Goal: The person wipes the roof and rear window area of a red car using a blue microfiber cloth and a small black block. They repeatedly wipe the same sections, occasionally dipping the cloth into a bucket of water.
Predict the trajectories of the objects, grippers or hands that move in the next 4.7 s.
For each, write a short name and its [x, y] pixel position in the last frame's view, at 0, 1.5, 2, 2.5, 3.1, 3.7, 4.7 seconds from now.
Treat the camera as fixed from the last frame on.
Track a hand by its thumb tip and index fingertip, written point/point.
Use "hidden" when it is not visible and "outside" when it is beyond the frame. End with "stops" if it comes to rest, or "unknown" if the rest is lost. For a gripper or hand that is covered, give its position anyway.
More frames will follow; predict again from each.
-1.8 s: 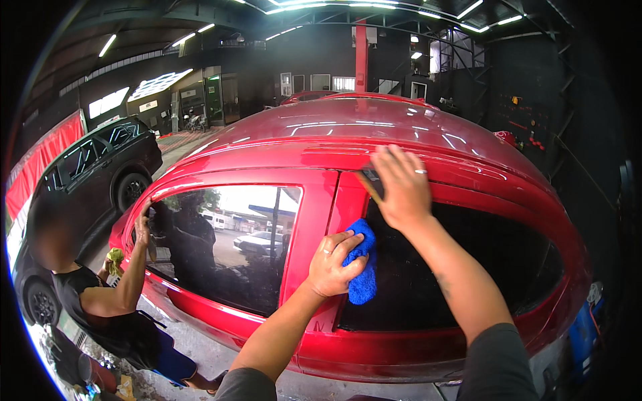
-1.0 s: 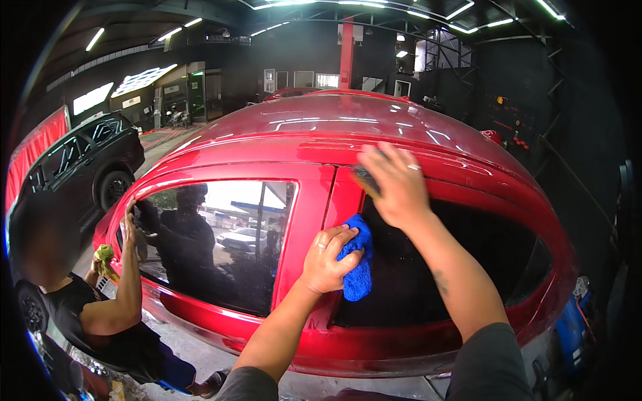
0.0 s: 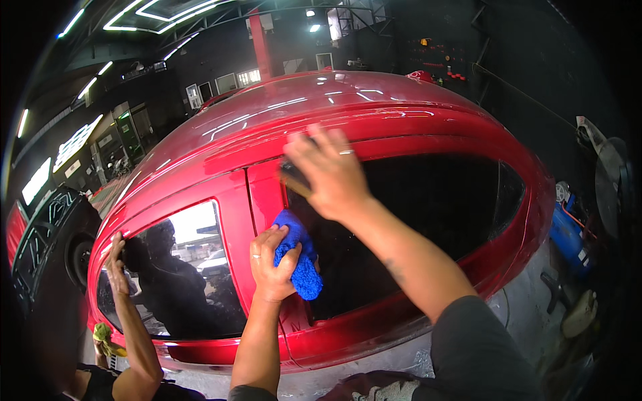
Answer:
blue microfiber cloth: [299, 256] [291, 257] [291, 258] [302, 255] [306, 256] [314, 254] [315, 246]
small black sanding block: [295, 177] [361, 166] [345, 164] [304, 163] [264, 165] [250, 159] hidden
left hand: [313, 255]/[303, 244] [302, 259]/[289, 248] [302, 258]/[290, 247] [312, 257]/[300, 246] [312, 256]/[307, 247] [316, 255]/[311, 249] [317, 251]/[314, 244]
right hand: [308, 172]/[302, 142] [369, 159]/[371, 132] [362, 156]/[360, 128] [324, 167]/[316, 132] [280, 163]/[280, 137] [264, 161]/[258, 137] [420, 118]/[425, 108]

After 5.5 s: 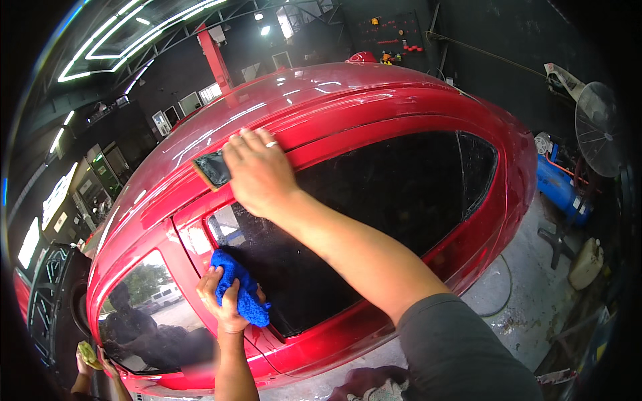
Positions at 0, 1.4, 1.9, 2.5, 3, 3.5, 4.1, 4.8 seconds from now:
blue microfiber cloth: [241, 288] [230, 299] [231, 295] [237, 293] [198, 205] [372, 102] [177, 206] [231, 287]
small black sanding block: [214, 169] hidden [292, 169] [238, 186] [370, 115] [413, 83] [274, 162] [235, 162]
left hand: [251, 286]/[234, 282] [243, 293]/[226, 291] [241, 292]/[225, 288] [251, 288]/[234, 284] [203, 189]/[185, 178] [358, 100]/[350, 84] [176, 187]/[154, 182] [243, 284]/[226, 284]
right hand: [241, 165]/[236, 145] [369, 121]/[368, 101] [317, 156]/[307, 132] [260, 172]/[249, 149] [368, 117]/[368, 101] [401, 85]/[397, 70] [274, 158]/[270, 134] [244, 161]/[236, 149]

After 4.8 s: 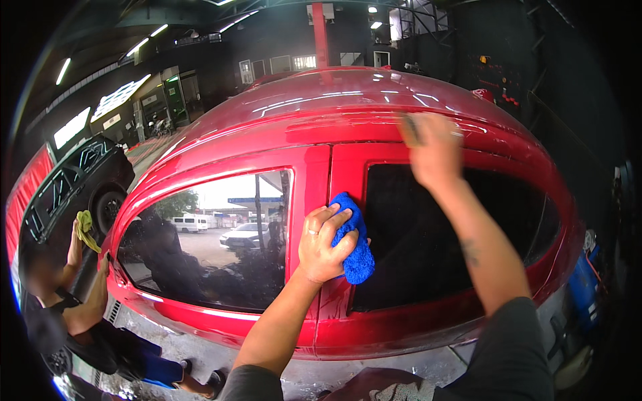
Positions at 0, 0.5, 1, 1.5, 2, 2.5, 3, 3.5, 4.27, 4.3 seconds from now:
blue microfiber cloth: [354, 239] [365, 240] [357, 240] [359, 236] [357, 237] [353, 239] [350, 238] [353, 239] [375, 178] [381, 167]
small black sanding block: [408, 130] [472, 140] [436, 160] [414, 165] [353, 167] [322, 162] [354, 149] [490, 135] [424, 127] [423, 126]
left hand: [365, 241]/[355, 233] [372, 241]/[364, 232] [366, 242]/[356, 232] [368, 239]/[357, 228] [366, 240]/[357, 229] [362, 240]/[353, 229] [361, 239]/[351, 229] [362, 237]/[354, 228] [377, 153]/[365, 149] [387, 143]/[375, 138]
right hand: [417, 134]/[416, 120] [453, 134]/[458, 125] [422, 155]/[422, 130] [400, 162]/[393, 134] [358, 160]/[351, 131] [335, 160]/[326, 131] [352, 142]/[364, 124] [473, 128]/[481, 125] [437, 135]/[436, 118] [443, 137]/[441, 119]

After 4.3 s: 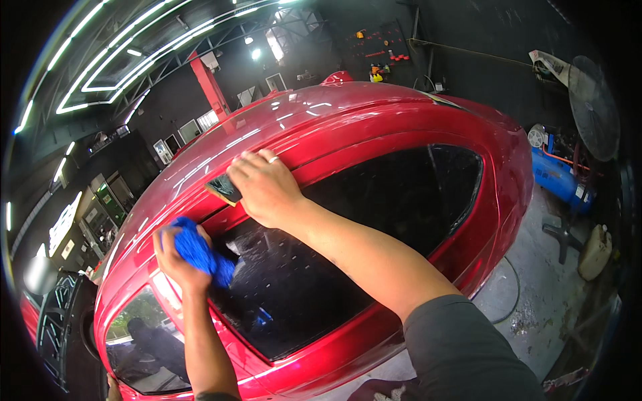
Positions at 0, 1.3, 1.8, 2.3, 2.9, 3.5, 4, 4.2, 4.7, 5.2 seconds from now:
blue microfiber cloth: [203, 253] [482, 205] [566, 298] hidden hidden hidden [505, 318] [439, 356] [441, 287] [448, 100]
small black sanding block: [225, 188] [559, 399] hidden hidden hidden hidden hidden [606, 291] [534, 314] [481, 161]
left hand: [198, 229]/[184, 234] [487, 193]/[477, 184] [571, 284]/[570, 293] unknown

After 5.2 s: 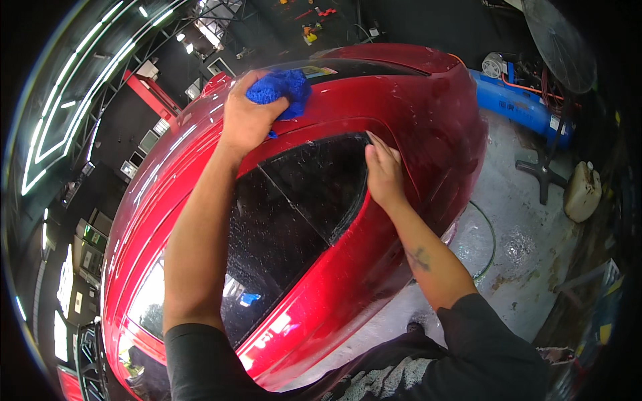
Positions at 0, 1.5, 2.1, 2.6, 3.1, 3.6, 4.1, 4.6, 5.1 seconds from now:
blue microfiber cloth: [280, 93] [294, 102] [293, 106] [294, 105] [291, 109] [292, 107] [299, 104] [293, 109] [293, 108]
small black sanding block: [369, 140] [354, 121] [342, 125] hidden hidden hidden [377, 125] hidden hidden
left hand: [281, 103]/[273, 83] [291, 127]/[288, 90] stops
right hand: [370, 149]/[367, 135] [338, 135]/[347, 118] [340, 134]/[346, 119] [340, 135]/[348, 120] [338, 144]/[344, 126] [343, 145]/[349, 129] [361, 134]/[369, 122] [344, 139]/[350, 125] [343, 135]/[350, 121]

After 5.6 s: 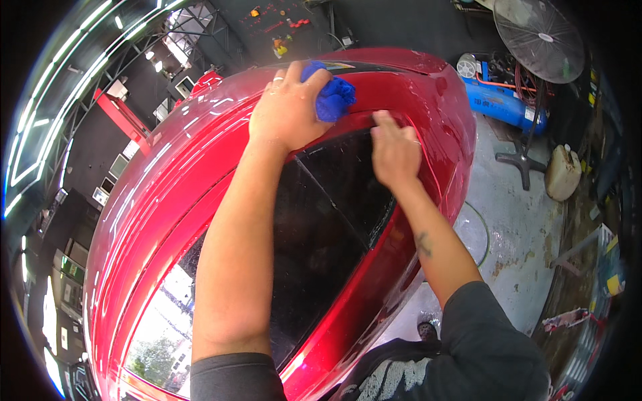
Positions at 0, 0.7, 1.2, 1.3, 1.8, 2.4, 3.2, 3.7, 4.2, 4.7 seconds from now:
blue microfiber cloth: [331, 94] [326, 85] [330, 84] [335, 82] [326, 87] [330, 87] [334, 86] [330, 91] stops
small black sanding block: hidden [309, 141] [359, 118] [368, 114] hidden hidden hidden [417, 139] [372, 139] [288, 185]
left hand: [327, 113]/[330, 75] [317, 107]/[317, 69] [325, 102]/[324, 64] [328, 102]/[326, 64] [321, 105]/[320, 68] [323, 107]/[323, 69] [324, 110]/[324, 71] [323, 113]/[325, 72] [325, 113]/[326, 72] [321, 105]/[320, 68]
right hand: [382, 129]/[382, 113] [311, 153]/[315, 132] [339, 138]/[344, 119] [358, 127]/[364, 109] [321, 151]/[323, 132] [343, 153]/[344, 131] [372, 136]/[375, 121] [424, 133]/[424, 128] [378, 150]/[379, 117] [303, 189]/[291, 149]

